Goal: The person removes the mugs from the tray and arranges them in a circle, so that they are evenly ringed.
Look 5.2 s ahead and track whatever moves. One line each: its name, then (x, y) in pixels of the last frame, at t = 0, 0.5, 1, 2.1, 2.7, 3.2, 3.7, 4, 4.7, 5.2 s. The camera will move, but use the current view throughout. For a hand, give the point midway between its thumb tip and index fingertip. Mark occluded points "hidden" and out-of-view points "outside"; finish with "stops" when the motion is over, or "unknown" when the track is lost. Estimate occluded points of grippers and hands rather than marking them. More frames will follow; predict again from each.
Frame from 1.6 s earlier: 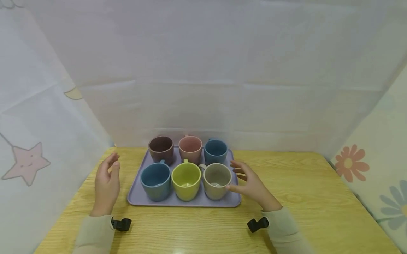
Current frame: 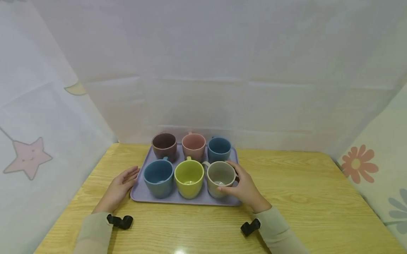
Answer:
beige mug: (221, 179) (224, 182) (243, 170) (284, 158) (292, 155) (295, 153) stops
right hand: (216, 175) (220, 175) (240, 163) (281, 151) (288, 147) (294, 145) (294, 146) (294, 148) (297, 145) (263, 138)

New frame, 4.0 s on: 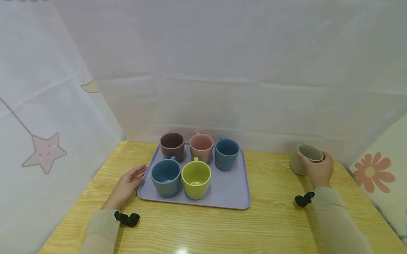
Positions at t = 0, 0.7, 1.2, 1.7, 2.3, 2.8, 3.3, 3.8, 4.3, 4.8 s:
blue mug: (226, 155) (226, 155) (226, 155) (226, 155) (227, 154) (227, 154) (227, 155) (229, 158) (234, 163) (249, 165)
right hand: (305, 152) (307, 150) (273, 141) (233, 149) (226, 147) (224, 148) (224, 149) (225, 152) (231, 156) (248, 157)

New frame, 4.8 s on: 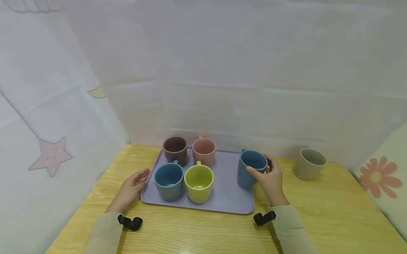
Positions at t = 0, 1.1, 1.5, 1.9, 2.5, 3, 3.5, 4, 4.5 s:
blue mug: (251, 169) (282, 168) (285, 170) (287, 170) (292, 169) stops
right hand: (250, 161) (281, 161) (284, 162) (287, 163) (291, 164) (294, 163) (300, 158) (264, 157) (221, 172)

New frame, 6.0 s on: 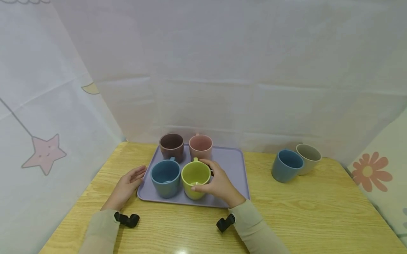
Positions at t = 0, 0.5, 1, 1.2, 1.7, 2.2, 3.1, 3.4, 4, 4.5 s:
yellow-green mug: (196, 180) (198, 181) (208, 178) (214, 173) (228, 165) (253, 159) (298, 155) (317, 158) (333, 170) (329, 176)
right hand: (191, 174) (192, 175) (202, 172) (208, 167) (223, 159) (249, 152) (297, 145) (319, 148) (336, 160) (329, 168)

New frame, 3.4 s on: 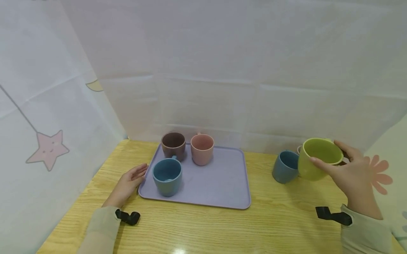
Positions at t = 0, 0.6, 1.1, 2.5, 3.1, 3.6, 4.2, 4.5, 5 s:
yellow-green mug: (319, 159) (334, 171) (330, 177) stops
right hand: (321, 150) (337, 161) (330, 170) (329, 175) (333, 170) (338, 163) (289, 151) (259, 153) (209, 161)

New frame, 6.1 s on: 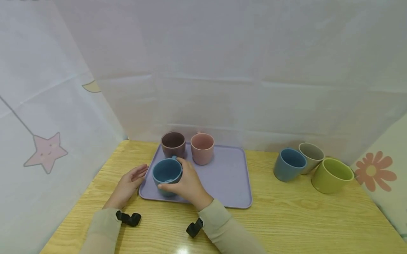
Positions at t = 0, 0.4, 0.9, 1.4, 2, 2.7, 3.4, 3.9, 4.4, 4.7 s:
blue mug: (167, 176) (168, 177) (172, 177) (184, 180) (213, 181) (251, 184) (274, 187) (281, 188) (285, 186) (287, 187)
right hand: (163, 171) (163, 171) (167, 172) (178, 175) (207, 174) (247, 178) (271, 179) (279, 181) (287, 180) (290, 181)

